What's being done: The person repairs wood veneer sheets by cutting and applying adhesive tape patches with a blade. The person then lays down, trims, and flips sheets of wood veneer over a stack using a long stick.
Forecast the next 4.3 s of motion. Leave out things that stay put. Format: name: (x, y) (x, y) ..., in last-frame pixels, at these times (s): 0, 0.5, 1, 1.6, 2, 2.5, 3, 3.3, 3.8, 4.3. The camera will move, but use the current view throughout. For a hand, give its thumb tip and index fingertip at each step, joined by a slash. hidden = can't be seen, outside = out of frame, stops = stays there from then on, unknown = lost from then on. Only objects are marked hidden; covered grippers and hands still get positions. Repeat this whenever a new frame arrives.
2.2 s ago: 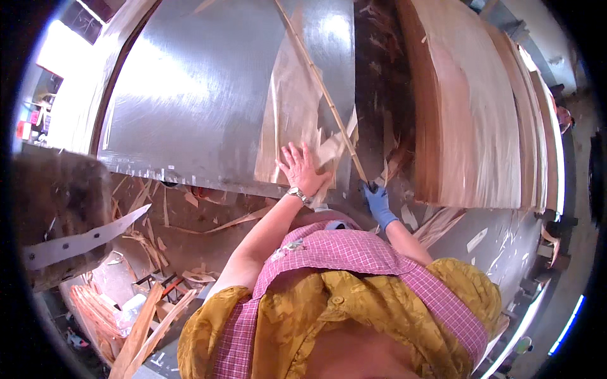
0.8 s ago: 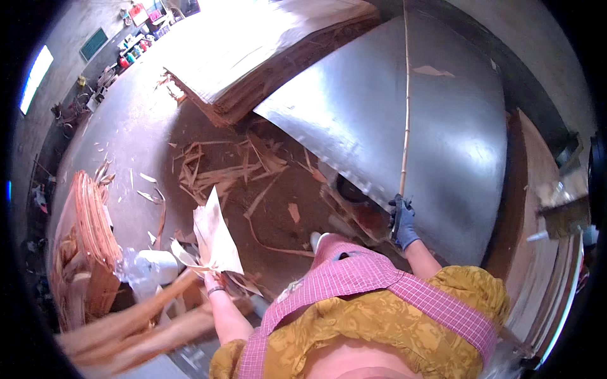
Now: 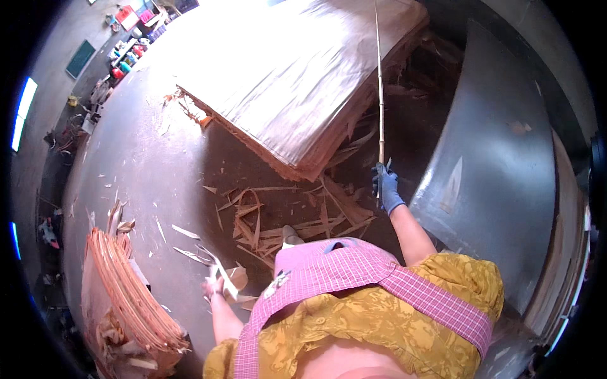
long bamboo stick: (380, 81) (302, 84) (280, 76) (284, 63) hidden hidden hidden hidden hidden hidden
small dark cutting blade: (378, 185) (303, 136) (305, 128) (293, 89) (244, 49) (239, 92) (266, 93) (284, 112) (358, 163) (486, 242)
large pale veneer sheet: (289, 71) (289, 71) (289, 71) (275, 63) (275, 49) (264, 42) (268, 42) (279, 41) (338, 55) (460, 98)
left hand: (221, 270)/(204, 273) (271, 141)/(272, 144) (234, 120)/(231, 123) (234, 102)/(234, 104) (236, 118)/(237, 120) (225, 89)/(224, 95) (208, 80)/(215, 83) (218, 75)/(222, 74) (275, 80)/(281, 81) (397, 114)/(396, 116)
right hand: (384, 164)/(380, 171) (296, 135)/(319, 137) (303, 128)/(319, 125) (288, 86)/(298, 88) (240, 47)/(247, 46) (236, 88)/(243, 90) (263, 87)/(264, 93) (279, 104)/(283, 109) (353, 151)/(353, 158) (480, 226)/(483, 234)

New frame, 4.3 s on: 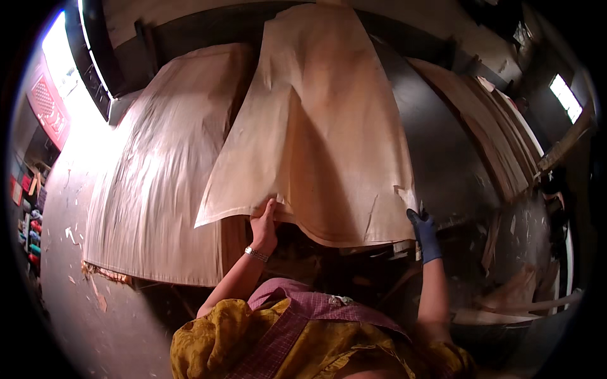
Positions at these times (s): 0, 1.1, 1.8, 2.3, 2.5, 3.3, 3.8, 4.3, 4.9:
long bamboo stick: hidden hidden hidden (456, 218) (462, 214) (483, 196) (487, 188) (418, 147) (407, 163)
small dark cutting blade: (422, 214) (465, 191) (469, 213) (462, 225) (456, 211) (489, 234) (496, 236) (445, 223) (453, 251)
large pale veneer sheet: (313, 133) (382, 135) (391, 134) (369, 136) (388, 135) (390, 150) (392, 160) (392, 159) (362, 133)
left hand: (272, 200)/(273, 201) (364, 216)/(366, 220) (373, 222)/(379, 224) (367, 223)/(370, 226) (369, 218)/(373, 220) (365, 221)/(364, 224) (361, 220)/(362, 224) (368, 220)/(371, 227) (378, 227)/(378, 231)
right hand: (408, 211)/(414, 209) (459, 189)/(461, 188) (468, 205)/(467, 208) (459, 223)/(460, 224) (452, 210)/(452, 215) (487, 230)/(488, 233) (493, 233)/(494, 235) (443, 221)/(439, 225) (453, 249)/(450, 251)

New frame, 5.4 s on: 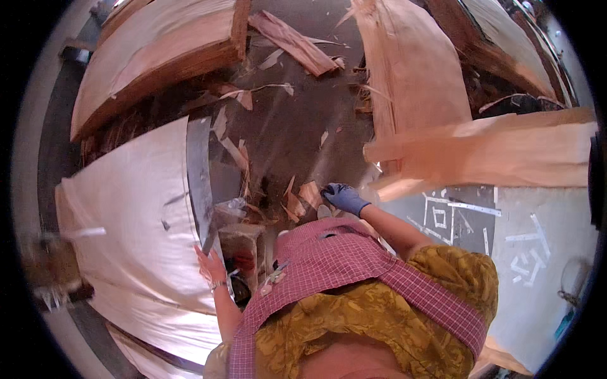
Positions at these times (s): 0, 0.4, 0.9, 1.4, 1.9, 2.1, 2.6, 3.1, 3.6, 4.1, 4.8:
torn veneer scrap: hidden hidden hidden hidden (382, 344) (382, 344) (382, 344) (382, 344) (382, 344) (383, 347) (422, 358)
small dark cutting blade: (328, 190) (337, 149) (373, 98) (383, 102) (328, 184) (306, 204) (337, 288) (375, 341) (375, 343) (389, 335) (411, 370)
left hand: (210, 251)/(193, 246) (192, 181)/(177, 173) (243, 82)/(238, 73) (282, 63)/(283, 62) (348, 71)/(349, 71) (367, 105)/(368, 105) (391, 229)/(390, 228) (397, 286)/(396, 283) (390, 327)/(390, 322) (381, 339)/(383, 333) (408, 355)/(416, 344)
right hand: (322, 194)/(327, 192) (331, 153)/(333, 152) (365, 94)/(371, 98) (379, 97)/(383, 104) (333, 173)/(328, 179) (312, 198)/(304, 202) (338, 284)/(332, 284) (375, 341)/(373, 339) (375, 343)/(372, 343) (386, 337)/(388, 335) (412, 369)/(412, 367)

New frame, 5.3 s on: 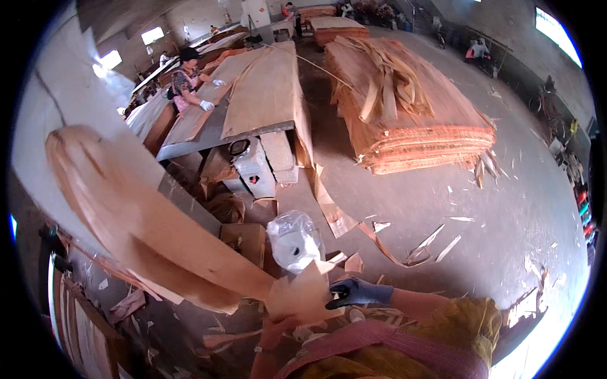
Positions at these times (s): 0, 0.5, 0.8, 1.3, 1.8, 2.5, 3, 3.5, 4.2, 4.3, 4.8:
torn veneer scrap: (302, 297) (173, 354) (137, 340) (97, 331) (86, 347) outside outside outside outside outside outside
small dark cutting blade: (337, 294) (179, 352) (145, 333) (98, 322) (84, 347) outside (132, 378) (132, 378) outside (132, 378) outside
left hand: (295, 320)/(297, 317) (172, 373)/(169, 367) (164, 362)/(147, 360) (122, 349)/(120, 350) (108, 356)/(109, 356) outside outside outside outside outside unknown
right hand: (330, 307)/(338, 294) (182, 364)/(179, 358) (143, 341)/(144, 339) (99, 331)/(100, 329) (85, 351)/(85, 348) outside outside outside outside outside outside

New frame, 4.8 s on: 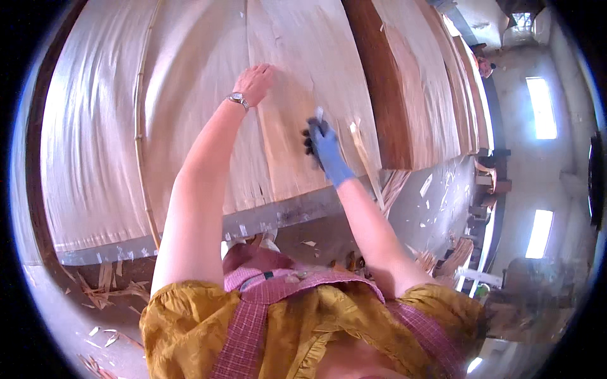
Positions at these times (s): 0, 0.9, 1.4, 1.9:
torn veneer scrap: (289, 118) (296, 131) (299, 140) (299, 140)
small dark cutting blade: (319, 118) (279, 176) (289, 76) (320, 124)
left hand: (267, 80)/(273, 64) (278, 89)/(276, 69) (279, 87)/(282, 46) (303, 111)/(311, 84)
right hand: (310, 125)/(309, 122) (279, 191)/(287, 174) (291, 83)/(295, 75) (322, 134)/(326, 129)

